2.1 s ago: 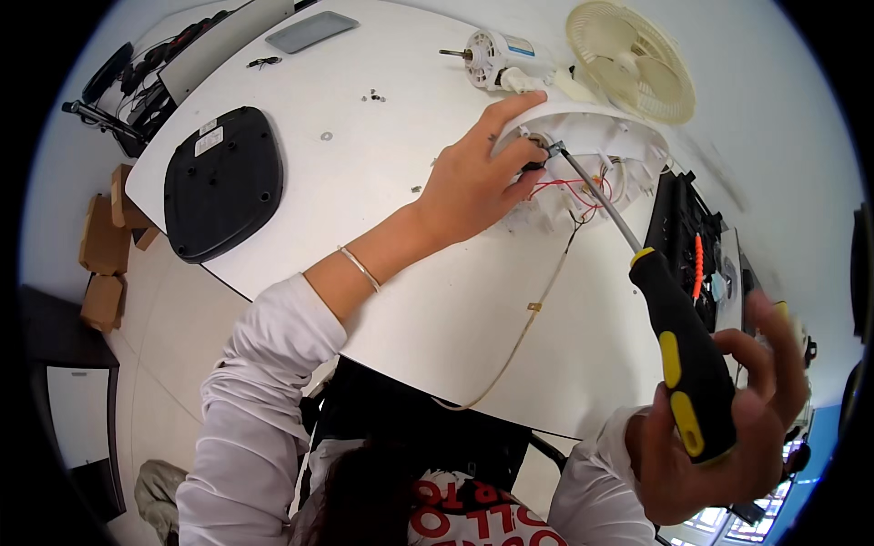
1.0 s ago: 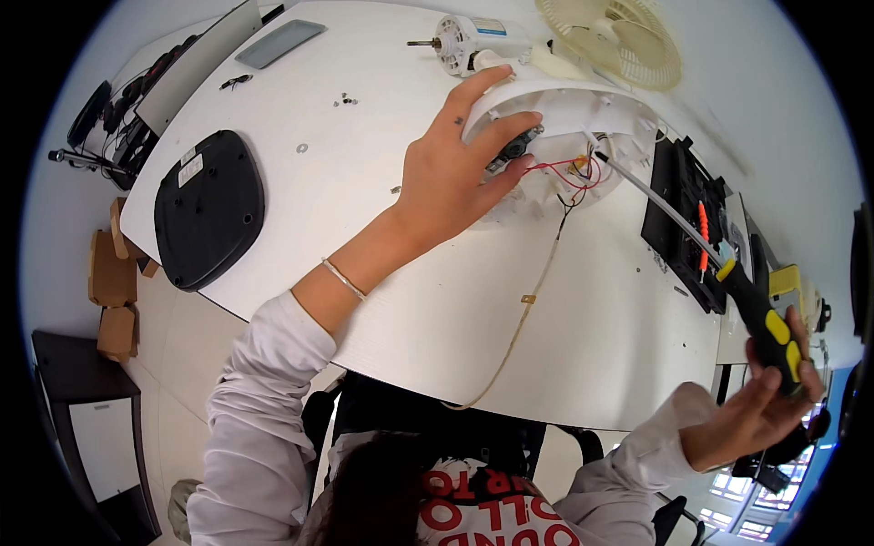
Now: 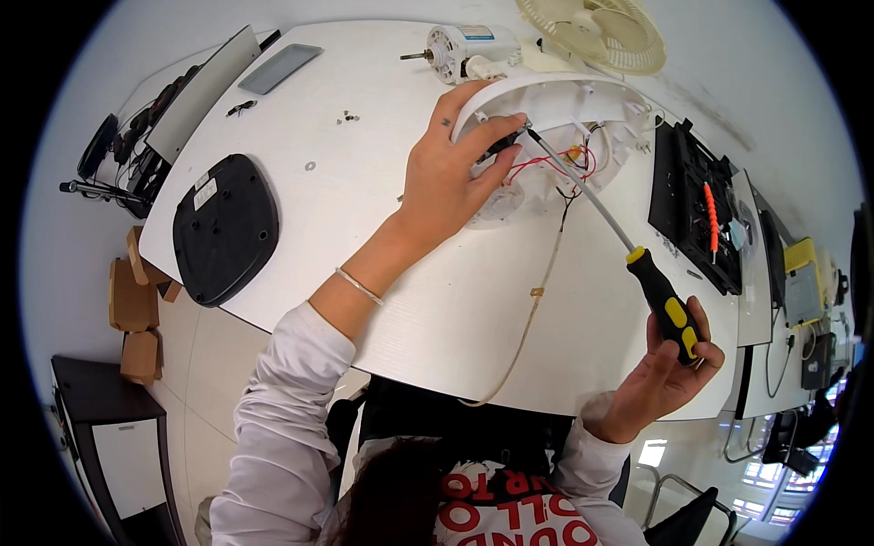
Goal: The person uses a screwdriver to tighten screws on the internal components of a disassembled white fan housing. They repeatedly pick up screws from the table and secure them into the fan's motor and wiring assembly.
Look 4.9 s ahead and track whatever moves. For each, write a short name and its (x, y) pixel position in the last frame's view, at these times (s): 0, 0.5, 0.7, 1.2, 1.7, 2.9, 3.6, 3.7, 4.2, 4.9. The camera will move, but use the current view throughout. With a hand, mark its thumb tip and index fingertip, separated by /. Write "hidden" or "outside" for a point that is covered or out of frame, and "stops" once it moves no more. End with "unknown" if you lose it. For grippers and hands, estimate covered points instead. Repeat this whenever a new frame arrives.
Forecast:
black and yellow screwdriver: (638, 261) (637, 258) (635, 258) (604, 278) (603, 275) (634, 245) (619, 252) (630, 247) (626, 246) (632, 243)
small silver screw: (527, 127) (524, 123) (524, 123) (524, 122) (524, 121) (515, 120) (507, 121) (514, 122) (510, 120) (506, 122)
left hand: (511, 151)/(521, 123) (512, 148)/(515, 122) (513, 148)/(516, 122) (511, 150)/(517, 120) (513, 145)/(521, 117) (513, 145)/(514, 117) (511, 145)/(511, 120) (510, 145)/(513, 117) (508, 147)/(506, 99) (507, 147)/(509, 113)
right hand: (674, 342)/(696, 341) (674, 341)/(695, 337) (670, 343)/(690, 342) (612, 371)/(617, 383) (595, 375)/(607, 379) (692, 328)/(695, 288) (632, 348)/(684, 332) (658, 343)/(681, 320) (661, 344)/(678, 317) (651, 339)/(722, 293)

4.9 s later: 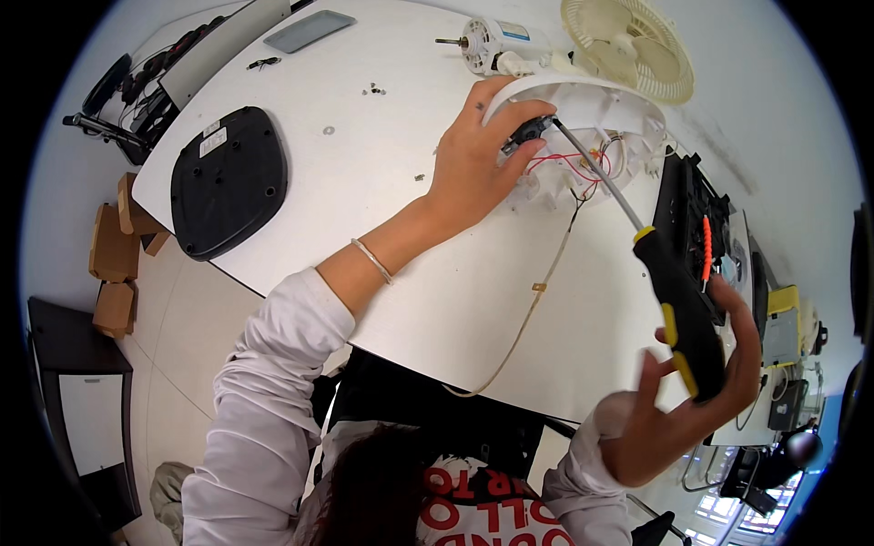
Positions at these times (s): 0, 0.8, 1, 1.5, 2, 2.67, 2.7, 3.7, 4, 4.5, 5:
black and yellow screwdriver: (651, 251) (662, 249) (657, 252) (649, 251) (654, 251) (657, 251) (656, 252) (646, 258) (647, 258) (686, 299) (657, 297)
small silver screw: hidden (433, 149) (433, 149) (433, 149) (433, 149) (433, 149) (433, 149) (465, 102) (479, 107) (523, 144) (526, 155)
left hand: (535, 145)/(545, 113) (536, 148)/(560, 112) (532, 147)/(559, 108) (531, 149)/(559, 114) (525, 149)/(546, 98) (428, 155)/(426, 141) (429, 156)/(428, 141) (462, 104)/(461, 95) (468, 110)/(476, 101) (507, 156)/(514, 139) (506, 166)/(513, 147)
right hand: (658, 342)/(726, 308) (697, 326)/(735, 312) (689, 329)/(720, 306) (658, 336)/(737, 318) (668, 329)/(731, 315) (691, 326)/(715, 302) (682, 328)/(715, 303) (646, 335)/(695, 332) (674, 326)/(683, 342) (747, 389)/(713, 363) (734, 365)/(697, 344)

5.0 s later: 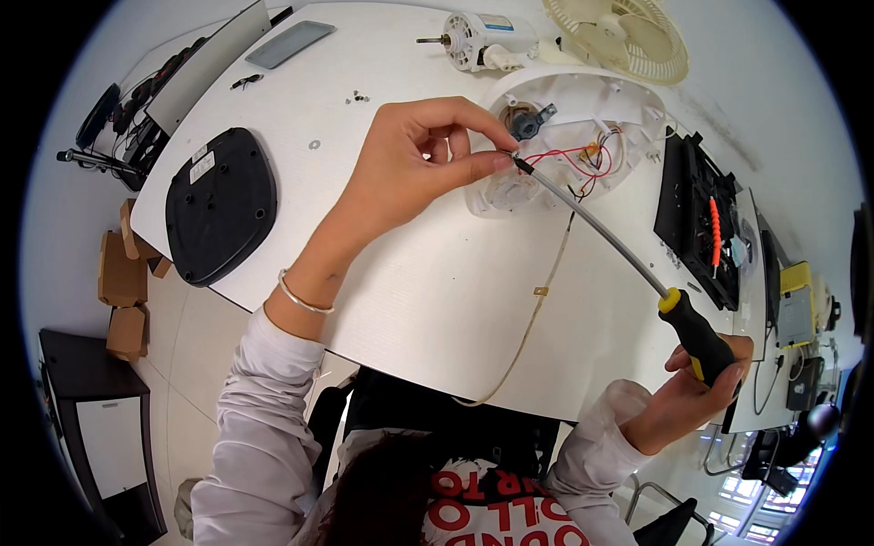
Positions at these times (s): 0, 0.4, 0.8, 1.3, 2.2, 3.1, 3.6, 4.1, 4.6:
black and yellow screwdriver: (665, 295) (668, 294) (667, 292) (673, 293) (652, 296) (632, 282) (597, 298) (597, 291) (624, 273)
small silver screw: (513, 156) (513, 157) (512, 158) (514, 149) (501, 178) (512, 152) (508, 149) (498, 150) (496, 150)
left hand: (494, 168)/(500, 148) (498, 169)/(495, 149) (499, 172)/(495, 153) (496, 160)/(493, 139) (483, 182)/(491, 170) (508, 157)/(498, 115) (501, 154)/(491, 122) (505, 156)/(497, 113) (510, 159)/(501, 113)
right hand: (747, 367)/(709, 342) (744, 357)/(706, 337) (741, 346)/(704, 333) (744, 351)/(703, 333) (721, 366)/(701, 331) (681, 361)/(687, 332) (577, 396)/(658, 367) (572, 400)/(658, 353) (646, 370)/(692, 338)

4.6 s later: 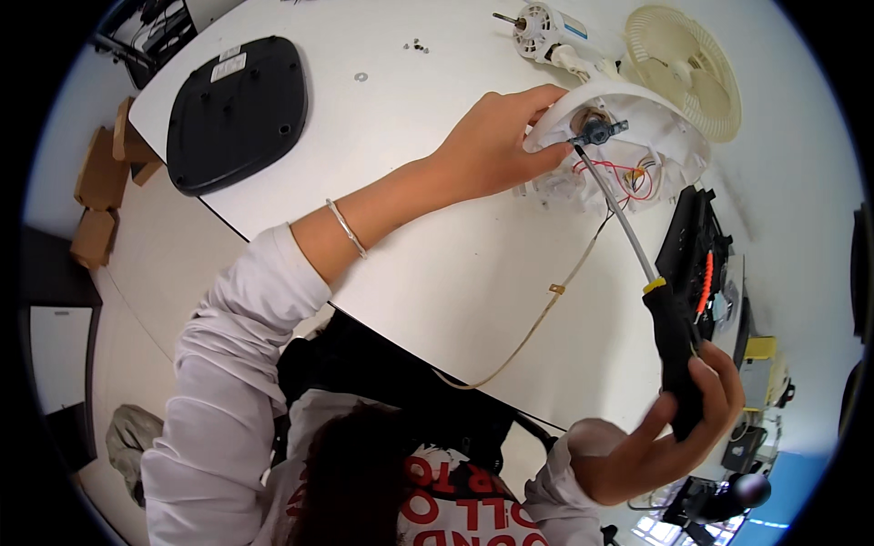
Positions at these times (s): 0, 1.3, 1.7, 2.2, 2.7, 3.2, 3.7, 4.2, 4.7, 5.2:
black and yellow screwdriver: (657, 293) (618, 303) (613, 302) (613, 304) (610, 301) (643, 294) (646, 294) (639, 300) (611, 302) (634, 293)
right hand: (657, 386)/(701, 366) (602, 416)/(638, 389) (594, 402)/(636, 376) (591, 404)/(649, 384) (589, 397)/(652, 374) (637, 389)/(686, 375) (635, 384)/(682, 378) (635, 401)/(700, 395) (590, 392)/(650, 397) (620, 388)/(678, 402)

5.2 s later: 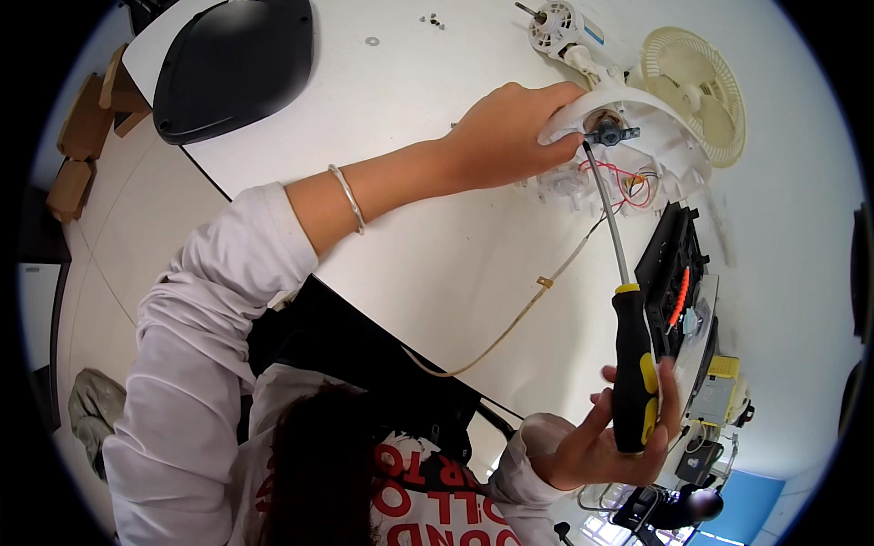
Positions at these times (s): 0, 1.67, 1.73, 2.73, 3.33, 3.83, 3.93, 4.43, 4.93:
black and yellow screwdriver: (628, 296) (618, 312) (619, 313) (622, 312) (614, 297) (620, 301) (621, 300) (602, 326) (645, 353)
small silver screw: (584, 141) (602, 142) (601, 139) (600, 140) (595, 138) (598, 140) (601, 141) (594, 138) (594, 138)
left hand: (573, 146)/(580, 116) (601, 339)/(642, 334) (603, 337)/(649, 333) (607, 327)/(647, 333) (592, 324)/(617, 336) (605, 328)/(640, 341) (606, 331)/(641, 344) (603, 324)/(634, 324) (518, 98)/(526, 86)
right hand: (605, 388)/(665, 405) (549, 418)/(606, 449) (557, 421)/(598, 460) (583, 415)/(625, 435) (560, 405)/(638, 415) (602, 399)/(641, 426) (601, 400)/(646, 425) (557, 429)/(648, 442) (625, 453)/(686, 447)

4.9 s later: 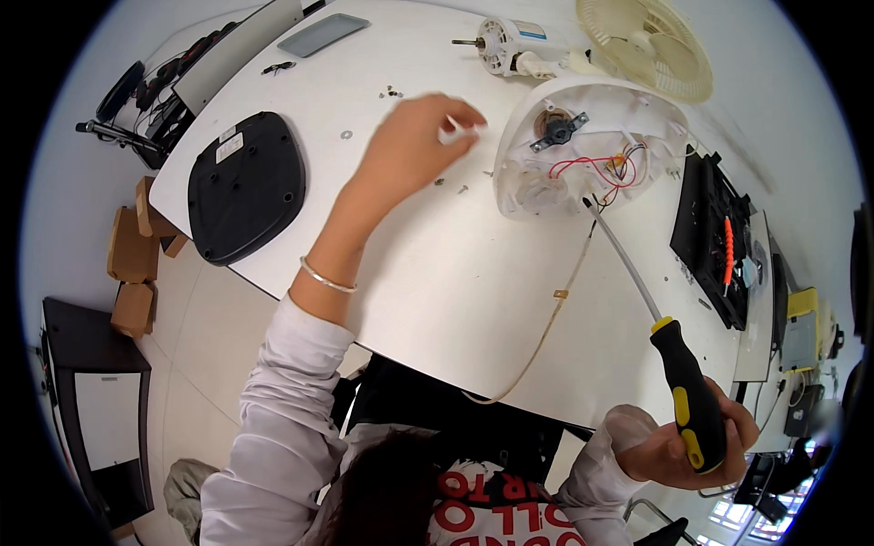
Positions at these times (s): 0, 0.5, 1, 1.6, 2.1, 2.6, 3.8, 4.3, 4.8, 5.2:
black and yellow screwdriver: (665, 332) (642, 353) (644, 371) (654, 407) (680, 409) (647, 437) (625, 360) (603, 314) (587, 315) (582, 319)
small silver screw: (488, 173) (485, 173) (483, 173) (479, 191) (472, 222) (489, 432) (544, 213) (531, 176) stops
left hand: (471, 137)/(475, 122) (489, 179)/(496, 164) (480, 175)/(479, 168) (473, 157)/(467, 155) (452, 207)/(480, 185) (472, 373)/(504, 357) (487, 224)/(451, 161) (535, 197)/(513, 152) (532, 198)/(510, 160) (530, 194)/(511, 162)
right hand: (664, 442)/(737, 420) (648, 443)/(720, 421) (649, 459)/(721, 426) (657, 486)/(723, 457) (704, 502)/(737, 466) (677, 517)/(707, 474) (628, 435)/(674, 436) (599, 394)/(653, 400) (578, 398)/(632, 407) (575, 424)/(648, 384)

